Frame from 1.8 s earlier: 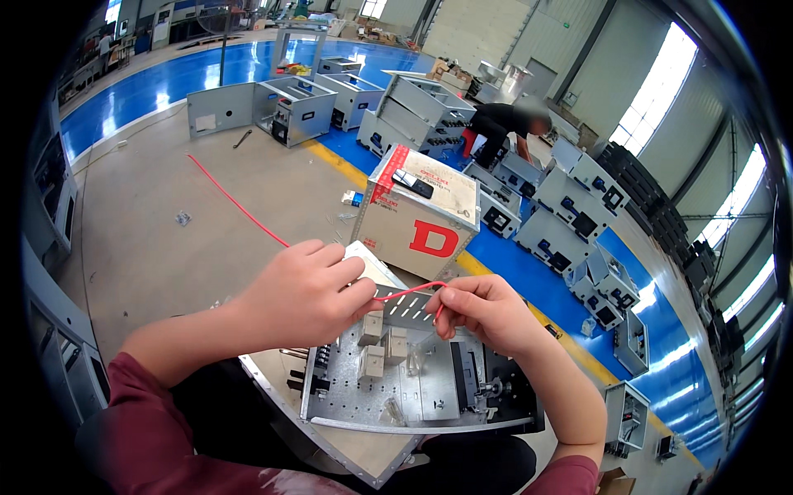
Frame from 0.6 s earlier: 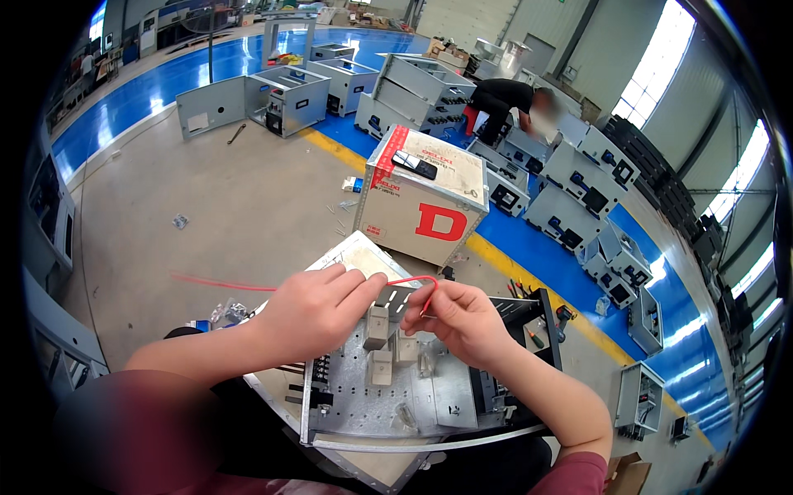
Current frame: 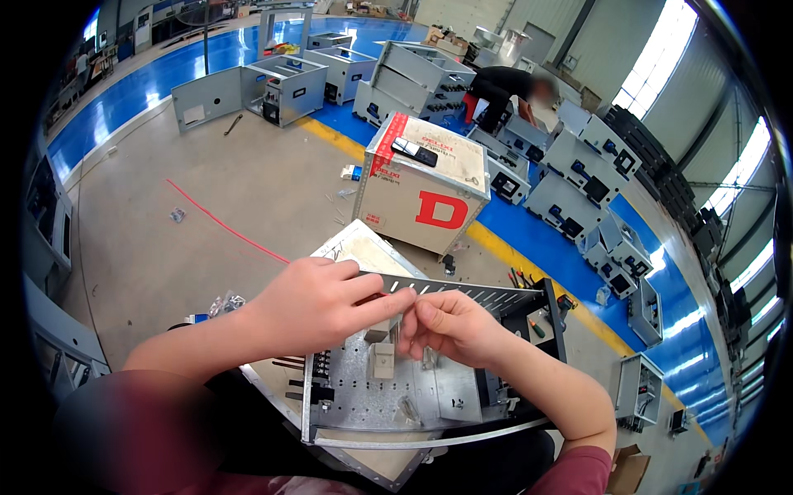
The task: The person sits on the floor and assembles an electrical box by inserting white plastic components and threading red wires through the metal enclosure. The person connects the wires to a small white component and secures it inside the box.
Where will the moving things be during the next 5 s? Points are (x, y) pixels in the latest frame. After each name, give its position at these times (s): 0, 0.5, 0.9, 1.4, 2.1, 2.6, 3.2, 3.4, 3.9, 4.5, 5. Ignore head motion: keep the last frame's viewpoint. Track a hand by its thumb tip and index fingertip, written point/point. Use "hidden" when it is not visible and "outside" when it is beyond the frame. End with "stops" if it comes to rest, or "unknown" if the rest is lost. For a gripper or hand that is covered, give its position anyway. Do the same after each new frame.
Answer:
red wire with ring terminals: (283, 259) (263, 261) (377, 259) (420, 269) (478, 329) (484, 313) (442, 319) (438, 318) (434, 316) (439, 319) (424, 324)
left hand: (359, 311)/(404, 291) (356, 276)/(364, 265) (343, 268)/(356, 259) (345, 264)/(346, 258) (376, 306)/(372, 303) (374, 317)/(366, 312) (347, 317)/(338, 314) (338, 315)/(336, 314) (355, 318)/(346, 311) (344, 322)/(338, 314) (336, 314)/(336, 310)
right hand: (423, 302)/(403, 333) (428, 284)/(414, 290) (443, 285)/(433, 283) (553, 286)/(550, 291) (617, 297)/(612, 299) (622, 291)/(618, 294) (566, 311)/(565, 307) (559, 301)/(561, 300) (546, 318)/(548, 304) (526, 323)/(521, 313) (510, 326)/(510, 330)

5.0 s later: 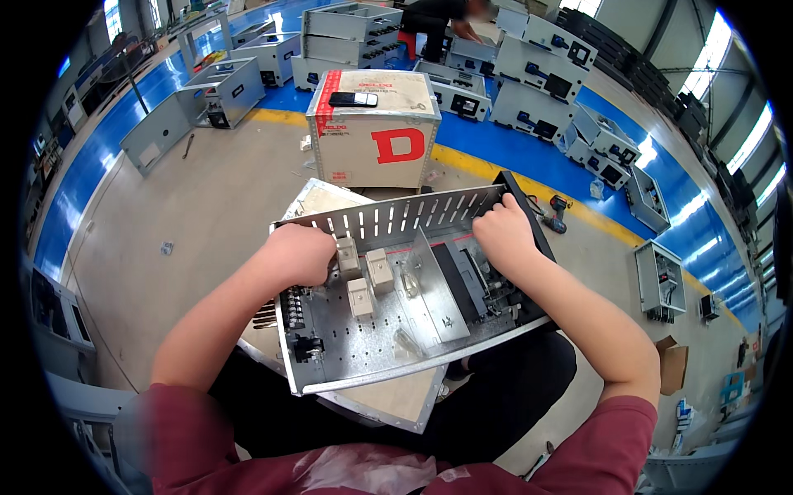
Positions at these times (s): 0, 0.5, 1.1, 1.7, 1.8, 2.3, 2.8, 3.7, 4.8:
red wire with ring terminals: (399, 252) (394, 252) (391, 248) (397, 254) (398, 254) (349, 258) (346, 260) (398, 252) (378, 263)
white plastic current transformer: (347, 257) (347, 257) (347, 257) (361, 257) (365, 256) (368, 258) (363, 259) (385, 272) (351, 256)
white plastic current transformer: (379, 271) (379, 271) (379, 271) (379, 271) (389, 270) (398, 271) stops
left hand: (311, 268)/(313, 266) (316, 258)/(319, 257) (314, 264)/(310, 263) (312, 261)/(307, 257) (312, 257)/(306, 255) (282, 254)/(289, 251) (248, 245)/(253, 241) (368, 289)/(372, 266) (324, 284)/(345, 261)
right hand: (492, 234)/(493, 238) (480, 240)/(476, 238) (474, 235)/(470, 234) (479, 241)/(476, 239) (479, 239)/(476, 238) (462, 240)/(452, 236) (442, 237)/(436, 239) (434, 241)/(430, 242) (433, 260)/(431, 265)

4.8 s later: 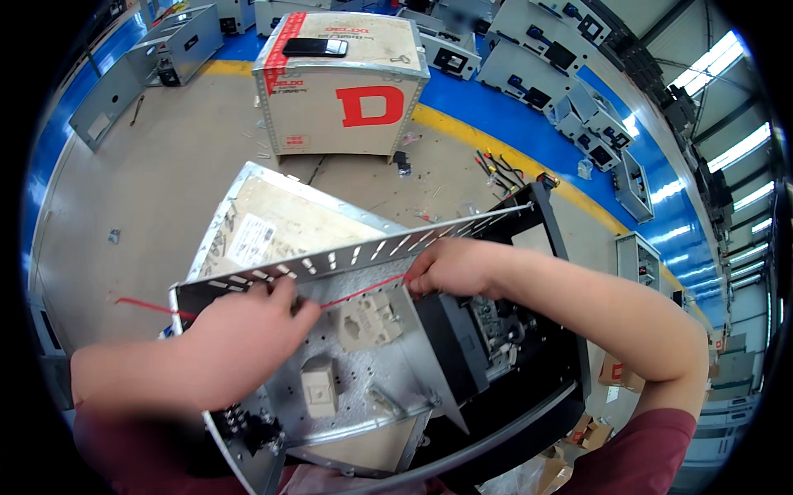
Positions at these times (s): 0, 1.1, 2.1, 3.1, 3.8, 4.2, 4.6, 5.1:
red wire with ring terminals: (337, 301) hidden (335, 297) (339, 301) (334, 286) (285, 305) (291, 302) (335, 287)
left hand: (265, 344)/(290, 311) (264, 358)/(284, 335) (273, 356)/(300, 330) (277, 339)/(297, 304) (237, 328)/(239, 327) (219, 322)/(224, 322) (248, 317)/(249, 318) (249, 318)/(254, 317)
right hand: (412, 288)/(408, 291) (443, 293)/(430, 292) (439, 295)/(420, 286) (405, 289)/(406, 287) (401, 274)/(403, 271) (397, 272)/(398, 270) (396, 273)/(397, 270) (393, 280)/(402, 276)

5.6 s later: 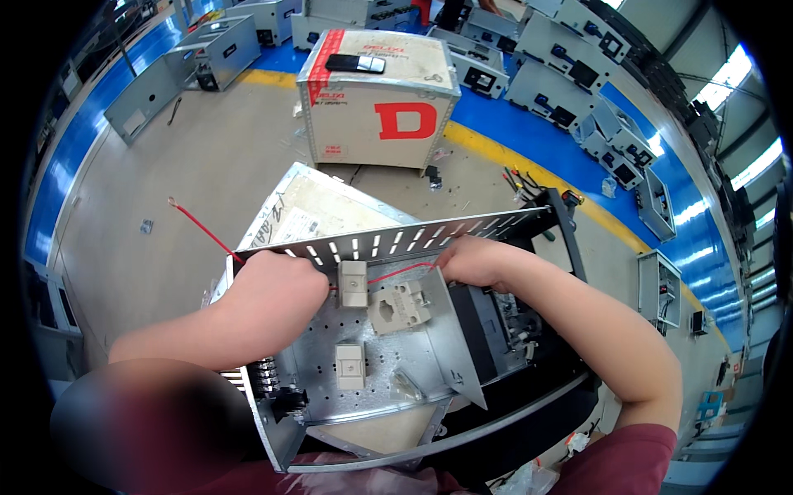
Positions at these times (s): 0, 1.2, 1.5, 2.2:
red wire with ring terminals: (374, 281) (357, 282) (373, 280) (308, 293)
left hand: (291, 303)/(293, 303) (320, 288)/(332, 287) (328, 287)/(355, 281) (225, 248)/(225, 234)

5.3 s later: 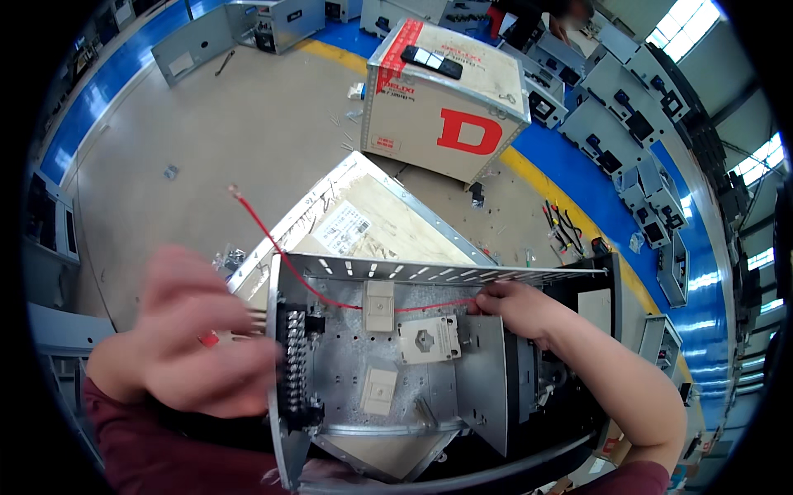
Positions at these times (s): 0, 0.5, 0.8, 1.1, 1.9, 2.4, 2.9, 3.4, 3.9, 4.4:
red wire with ring terminals: (349, 307) (408, 299) (413, 294) (412, 296) (510, 304) outside outside outside (311, 478) (355, 486)
white plastic current transformer: (379, 306) (388, 314) (388, 321) (389, 331) (394, 401) hidden hidden hidden hidden (384, 494)
left hand: (264, 365)/(265, 335) (348, 299)/(386, 288) (361, 299)/(384, 293) (368, 303)/(385, 301) (320, 370)/(386, 370) outside outside outside outside outside
right hand: (477, 298)/(471, 311) (464, 290)/(454, 294) (459, 286)/(448, 292) (457, 286)/(449, 290) (653, 353)/(629, 320) outside outside outside/(351, 494) (379, 491)/(373, 480) (401, 493)/(395, 479)

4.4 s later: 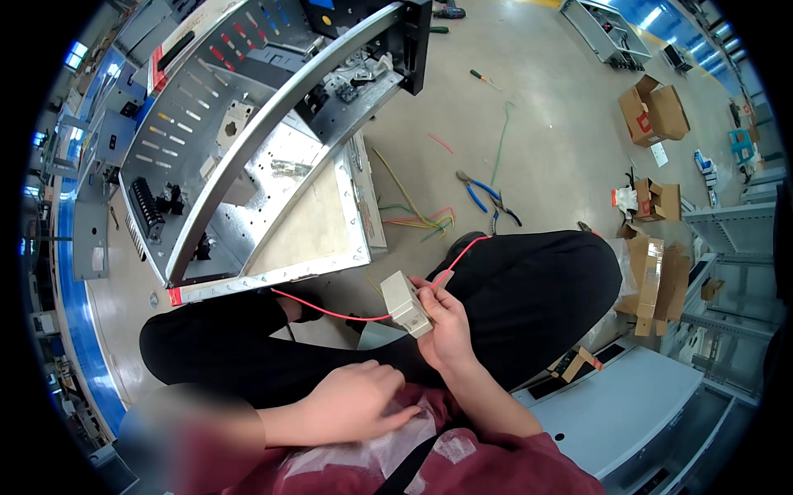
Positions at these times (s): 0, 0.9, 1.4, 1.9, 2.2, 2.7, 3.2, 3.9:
red wire with ring terminals: (374, 319) (370, 346) (373, 343) (375, 351) (379, 353) (384, 351) (400, 331) (389, 316)
white plastic current transformer: (406, 304) (412, 322) (411, 339) (406, 351) (408, 348) (409, 348) (421, 343) (408, 335)
left hand: (407, 400)/(398, 376) (390, 342)/(382, 337) (386, 352)/(391, 326) (380, 353)/(394, 341) (392, 364)/(393, 345) (401, 365)/(396, 342) (405, 358)/(398, 343) (382, 341)/(392, 333)
right hand: (424, 289)/(408, 281) (432, 309)/(418, 297) (423, 325)/(415, 318) (415, 336)/(408, 340) (419, 332)/(408, 329) (420, 328)/(403, 319) (432, 316)/(412, 314) (423, 308)/(409, 304)

